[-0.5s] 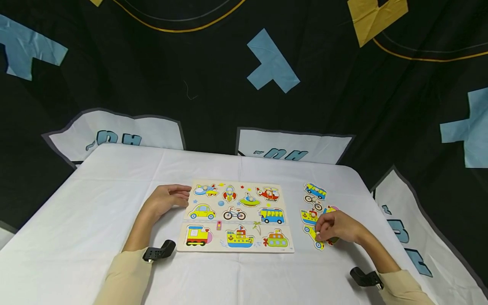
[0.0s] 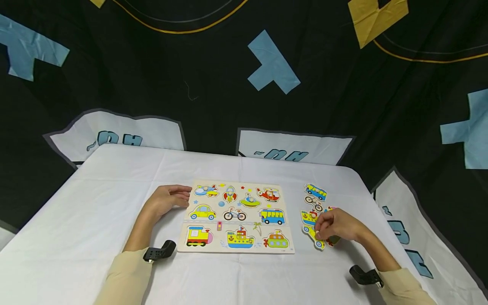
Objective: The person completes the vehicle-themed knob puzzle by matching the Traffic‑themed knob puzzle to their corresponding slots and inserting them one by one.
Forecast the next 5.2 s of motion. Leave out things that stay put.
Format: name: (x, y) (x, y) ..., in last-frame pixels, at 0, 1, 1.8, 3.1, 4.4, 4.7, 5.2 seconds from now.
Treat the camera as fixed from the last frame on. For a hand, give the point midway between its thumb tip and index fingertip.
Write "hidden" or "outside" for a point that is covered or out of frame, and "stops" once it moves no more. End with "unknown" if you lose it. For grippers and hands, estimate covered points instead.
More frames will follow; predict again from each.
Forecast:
yellow car puzzle piece: (314, 236) (286, 209) (245, 205) (203, 213) stops
right hand: (309, 233) (279, 205) (240, 202) (198, 208) (197, 210) (203, 205) (237, 195)

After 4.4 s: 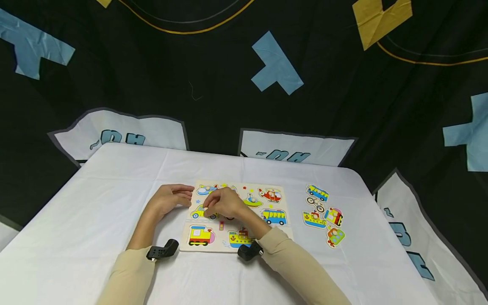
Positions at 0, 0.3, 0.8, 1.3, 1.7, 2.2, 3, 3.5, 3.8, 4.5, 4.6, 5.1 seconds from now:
bicycle puzzle piece: (316, 204) (316, 204) (316, 204) (316, 204) (316, 204) (316, 204) (316, 204) (316, 205) (316, 205) (312, 203) (309, 203) (292, 201)
right hand: (199, 210) (205, 204) (239, 195) (278, 188) (300, 190) (311, 194) (308, 200) (308, 201) (308, 201) (305, 198) (302, 198) (285, 198)

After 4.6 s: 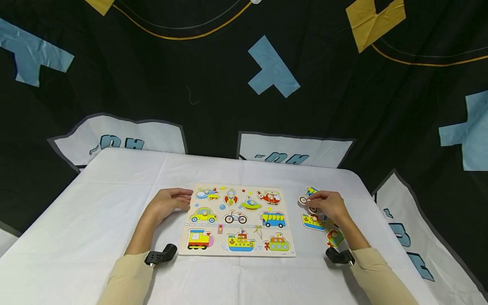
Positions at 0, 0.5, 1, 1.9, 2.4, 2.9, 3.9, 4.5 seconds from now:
bicycle puzzle piece: (308, 205) (291, 203) (272, 206) (242, 215) (236, 218) stops
right hand: (301, 200) (284, 200) (265, 203) (235, 213) (229, 216) (227, 216) (243, 201) (269, 188)

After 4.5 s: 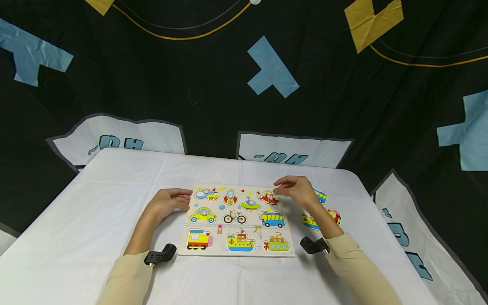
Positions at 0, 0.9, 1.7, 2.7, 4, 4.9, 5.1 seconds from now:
blue and yellow bus puzzle piece: (319, 197) (319, 197) (319, 197) (316, 195) (315, 195) (297, 197) (292, 201)
right hand: (268, 188) (302, 185) (312, 187) (309, 191) (309, 192) (291, 193) (285, 199)

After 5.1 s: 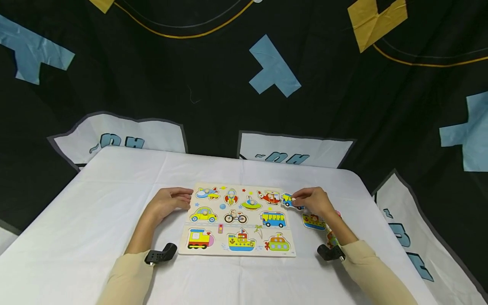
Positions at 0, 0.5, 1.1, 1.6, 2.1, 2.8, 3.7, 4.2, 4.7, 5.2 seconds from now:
blue and yellow bus puzzle piece: (293, 201) (279, 214) (273, 220) stops
right hand: (286, 198) (272, 212) (266, 218) (266, 218) (268, 216) (296, 200) (325, 209) (326, 212) stops

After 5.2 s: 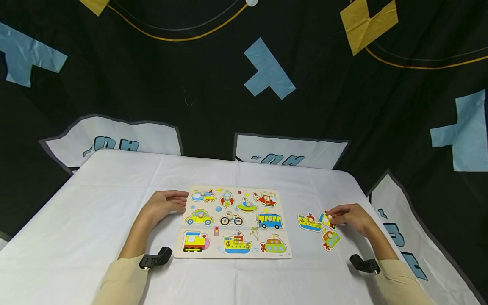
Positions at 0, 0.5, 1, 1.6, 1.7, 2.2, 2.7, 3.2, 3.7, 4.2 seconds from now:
red and yellow train puzzle piece: (328, 219) (326, 219) (321, 213) (305, 209) (302, 209) (277, 210) (247, 217) (220, 231) (200, 240) (195, 241)
right hand: (322, 216) (321, 215) (316, 210) (300, 207) (296, 207) (272, 209) (242, 218) (216, 230) (196, 239) (191, 240)

